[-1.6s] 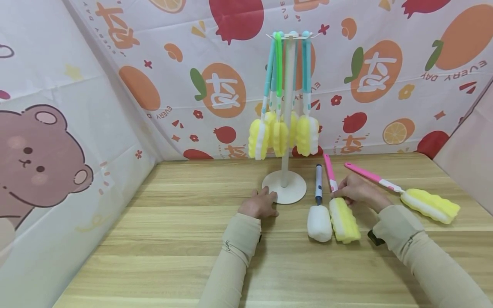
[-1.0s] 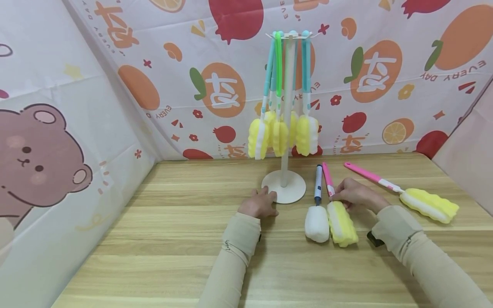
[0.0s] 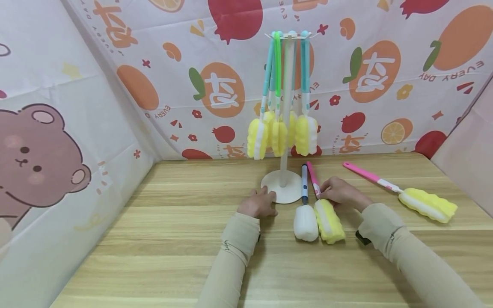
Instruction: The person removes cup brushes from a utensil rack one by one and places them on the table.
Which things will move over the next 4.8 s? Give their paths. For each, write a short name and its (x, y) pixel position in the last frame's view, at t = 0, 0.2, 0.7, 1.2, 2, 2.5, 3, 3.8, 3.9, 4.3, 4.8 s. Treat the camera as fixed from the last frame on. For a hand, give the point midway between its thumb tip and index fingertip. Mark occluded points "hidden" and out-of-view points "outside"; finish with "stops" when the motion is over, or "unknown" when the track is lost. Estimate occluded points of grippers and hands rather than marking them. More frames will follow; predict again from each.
right hand: (306, 198) (305, 198) (306, 197) (310, 183) (313, 168) (313, 162) (312, 159) (313, 153) (313, 151) (311, 148) (311, 140)

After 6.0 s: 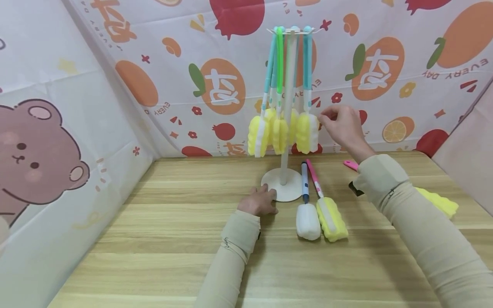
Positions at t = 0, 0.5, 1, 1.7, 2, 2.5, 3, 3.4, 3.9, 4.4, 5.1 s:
right hand: (308, 114) (303, 112) (300, 108) (293, 104) (292, 104) (291, 106) (290, 105) (291, 107) (293, 106) (295, 107) (302, 104)

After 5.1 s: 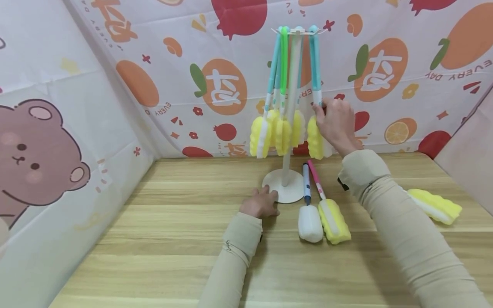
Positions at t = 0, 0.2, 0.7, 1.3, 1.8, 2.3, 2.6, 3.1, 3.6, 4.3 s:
teal-handled yellow sponge brush: (317, 96) (318, 94) (322, 95) (324, 99) (329, 106) (333, 111) (334, 114) (337, 120) (338, 125) (339, 133)
right hand: (304, 105) (305, 105) (309, 104) (310, 108) (316, 113) (320, 118) (322, 120) (325, 126) (325, 130) (325, 138)

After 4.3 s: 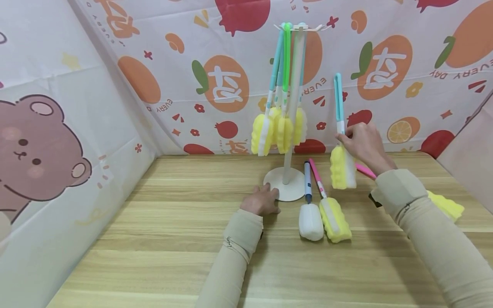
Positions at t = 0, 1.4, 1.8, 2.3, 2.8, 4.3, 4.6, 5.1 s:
teal-handled yellow sponge brush: (341, 132) (344, 145) (346, 147) (347, 150) (348, 155) (347, 163) (348, 165) (349, 167)
right hand: (328, 137) (331, 147) (332, 151) (335, 154) (335, 157) (334, 166) stops

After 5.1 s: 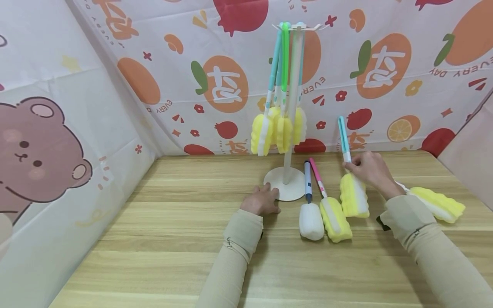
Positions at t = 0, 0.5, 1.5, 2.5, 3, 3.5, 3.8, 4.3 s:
teal-handled yellow sponge brush: (349, 166) (349, 170) (352, 177) (354, 182) (352, 181) (351, 186) (348, 188) (344, 194)
right hand: (336, 168) (335, 171) (340, 180) (339, 181) (337, 180) (337, 185) (335, 188) (332, 194)

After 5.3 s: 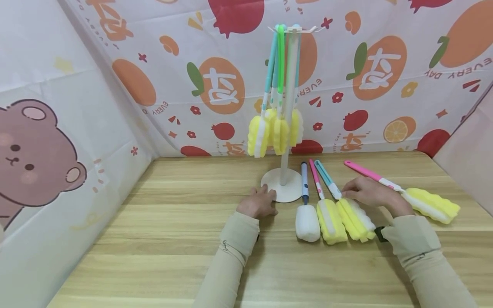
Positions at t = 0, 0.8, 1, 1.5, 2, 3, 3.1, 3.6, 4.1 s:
right hand: (330, 196) (333, 192) (333, 192) (334, 191) (335, 189) (334, 179) (332, 175) (327, 165) (323, 154)

